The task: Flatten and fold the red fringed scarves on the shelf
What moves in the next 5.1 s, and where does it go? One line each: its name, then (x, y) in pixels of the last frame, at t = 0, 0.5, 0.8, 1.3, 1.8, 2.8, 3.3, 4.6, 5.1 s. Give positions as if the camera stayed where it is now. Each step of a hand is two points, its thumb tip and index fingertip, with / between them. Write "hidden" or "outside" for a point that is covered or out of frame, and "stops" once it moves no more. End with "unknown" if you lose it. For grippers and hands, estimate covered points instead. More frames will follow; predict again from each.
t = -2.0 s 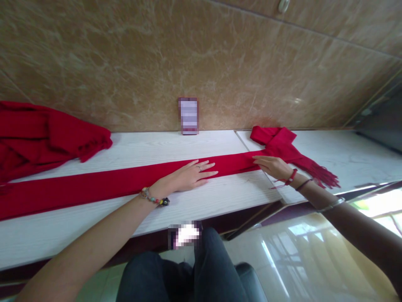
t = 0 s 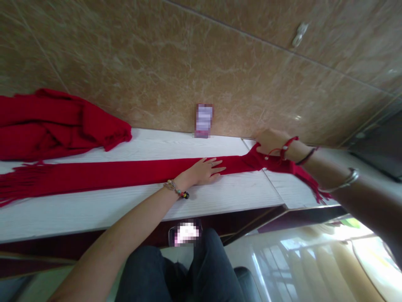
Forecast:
long red fringed scarf: (179, 169) (177, 169) (178, 168) (189, 160) (189, 161) (192, 161) (192, 161) (197, 160) (203, 159)
left hand: (221, 176)/(226, 169) (212, 170)/(216, 164) (214, 171)/(219, 164) (218, 165)/(220, 159) (219, 168)/(216, 159) (228, 183)/(230, 169) (227, 174)/(219, 161) (210, 172)/(200, 154) (208, 158)/(206, 151)

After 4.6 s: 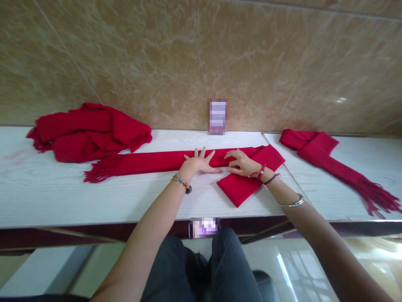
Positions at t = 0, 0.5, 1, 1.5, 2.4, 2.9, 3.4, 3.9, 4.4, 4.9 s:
long red fringed scarf: (210, 159) (217, 157) (226, 155) stops
left hand: (224, 172)/(214, 151) (222, 156)/(220, 148) (223, 157)/(215, 146) (205, 154)/(198, 146) (161, 161)/(168, 156) (152, 150)/(160, 152) (142, 153)/(151, 154) (143, 153)/(153, 154) (149, 149)/(155, 149) (145, 148)/(153, 147)
right hand: (227, 171)/(227, 171) (236, 159)/(233, 151) (243, 156)/(240, 149) (232, 165)/(225, 156) (215, 161)/(215, 157) (179, 159)/(175, 158) (180, 163)/(170, 160) (181, 163)/(169, 160) (180, 160)/(168, 156) (181, 157)/(170, 151)

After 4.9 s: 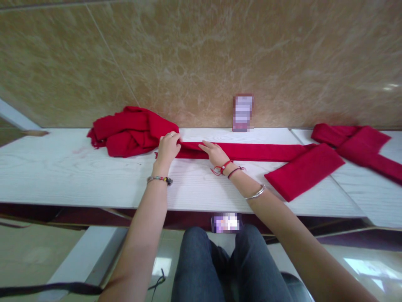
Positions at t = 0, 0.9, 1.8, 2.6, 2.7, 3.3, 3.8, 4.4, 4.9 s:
left hand: (177, 144)/(183, 143) (178, 149)/(183, 150) (188, 149)/(186, 143) (195, 147)/(193, 138) (199, 150)/(197, 143) (195, 149)/(190, 143) (204, 152)/(204, 144) (258, 154)/(259, 152) (302, 152)/(306, 148)
right hand: (209, 152)/(197, 147) (202, 157)/(193, 153) (206, 152)/(206, 143) (208, 153)/(207, 145) (209, 152)/(209, 144) (215, 151)/(218, 144) (263, 138)/(262, 131) (319, 146)/(315, 135) (324, 150)/(319, 149)

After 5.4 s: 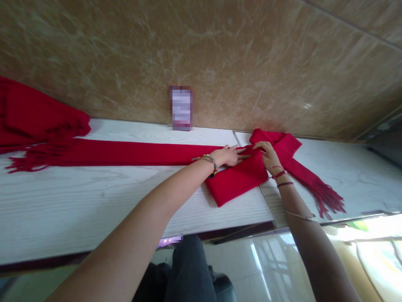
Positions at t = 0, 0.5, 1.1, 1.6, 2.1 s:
left hand: (238, 160)/(246, 162) (230, 175)/(228, 164) (218, 168)/(211, 171) (212, 181)/(208, 161) (211, 181)/(209, 172)
right hand: (256, 152)/(253, 150) (243, 154)/(249, 144) (241, 148)/(240, 151) (237, 149)/(240, 140) (253, 149)/(251, 148)

